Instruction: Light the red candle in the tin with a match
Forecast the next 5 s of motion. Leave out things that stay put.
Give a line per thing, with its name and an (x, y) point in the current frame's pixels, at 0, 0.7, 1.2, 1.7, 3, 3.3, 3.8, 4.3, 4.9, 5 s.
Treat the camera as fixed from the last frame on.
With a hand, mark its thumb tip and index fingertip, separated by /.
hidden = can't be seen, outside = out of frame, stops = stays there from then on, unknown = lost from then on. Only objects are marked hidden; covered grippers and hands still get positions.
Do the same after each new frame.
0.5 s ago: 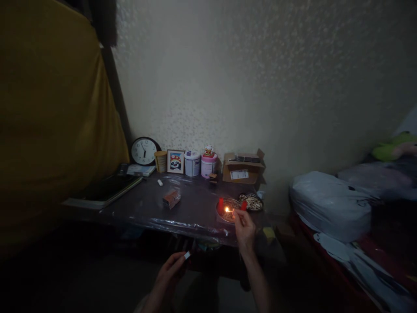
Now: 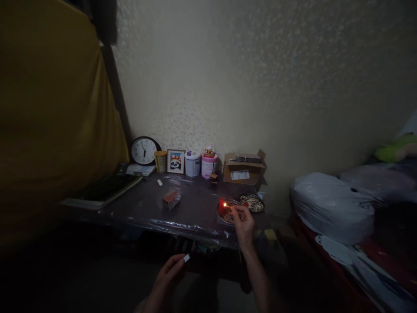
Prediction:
right hand: (233, 208)/(233, 210) (231, 202)/(230, 203) (229, 202)/(230, 203) stops

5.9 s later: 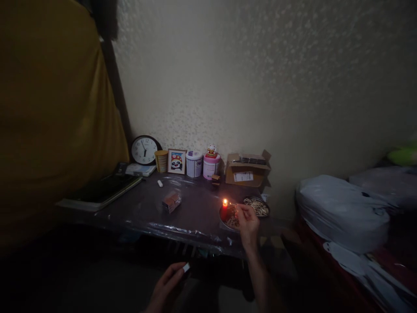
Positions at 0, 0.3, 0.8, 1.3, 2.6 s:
wooden match: (234, 205) (265, 206) (268, 217) hidden hidden
small matchbox: (186, 268) (185, 270) (188, 268) hidden (205, 259)
right hand: (238, 207)/(239, 208) (267, 209)/(267, 209) (269, 213)/(271, 216) (267, 214)/(262, 216) (208, 269)/(206, 264)

